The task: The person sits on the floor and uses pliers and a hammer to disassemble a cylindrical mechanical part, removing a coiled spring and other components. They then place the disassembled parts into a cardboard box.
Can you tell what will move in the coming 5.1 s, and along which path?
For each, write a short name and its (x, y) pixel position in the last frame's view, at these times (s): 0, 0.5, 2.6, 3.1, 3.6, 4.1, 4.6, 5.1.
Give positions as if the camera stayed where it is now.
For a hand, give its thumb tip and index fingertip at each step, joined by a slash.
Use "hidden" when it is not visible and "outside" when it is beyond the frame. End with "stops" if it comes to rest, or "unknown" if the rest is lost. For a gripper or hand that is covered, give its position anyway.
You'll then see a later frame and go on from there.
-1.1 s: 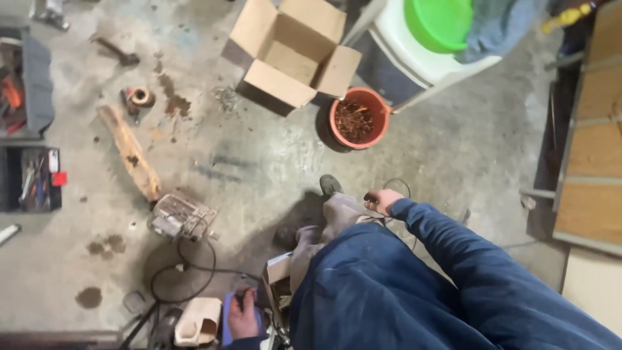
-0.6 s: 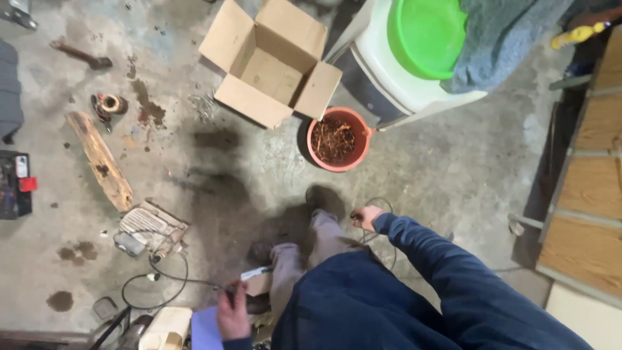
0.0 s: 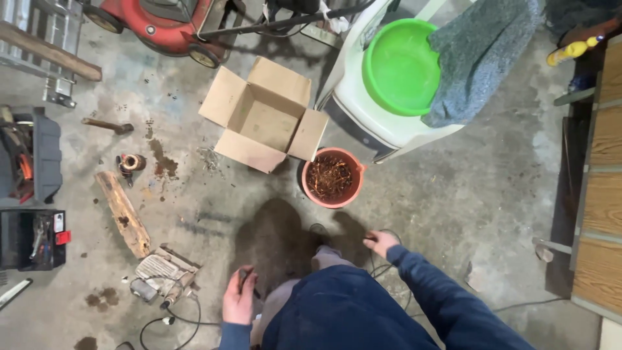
empty open cardboard box: (264, 116) (264, 116) (279, 154) (369, 263) (422, 349) outside outside outside
small dark hand tool: (243, 280) (228, 281) (163, 240) (192, 189) (260, 249) (255, 205) hidden hidden
left hand: (250, 278)/(249, 269) (241, 278)/(241, 274) (177, 242)/(178, 242) (201, 201)/(202, 197) (263, 258)/(263, 254) (254, 218)/(253, 214) (332, 181)/(332, 179) (302, 242)/(310, 237)
right hand: (363, 241)/(365, 235) (352, 268)/(355, 262) (306, 208)/(305, 205) (338, 338)/(344, 334) outside outside (198, 256)/(197, 256) (173, 158)/(176, 155)

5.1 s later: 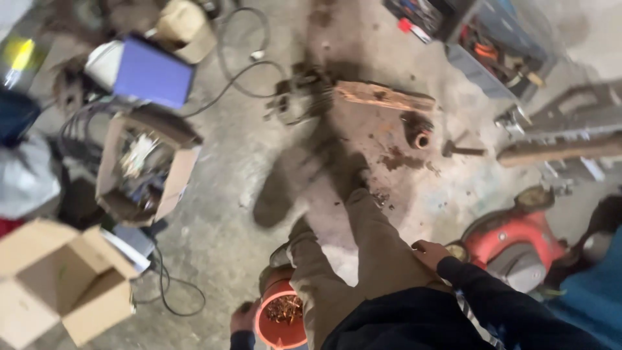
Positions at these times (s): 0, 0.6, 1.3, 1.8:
left hand: (258, 299)/(257, 305) (348, 260)/(342, 262) (293, 197)/(281, 200) (295, 204)/(282, 204)
right hand: (414, 251)/(412, 246) (432, 237)/(428, 235) (367, 300)/(368, 295) (384, 303)/(381, 300)

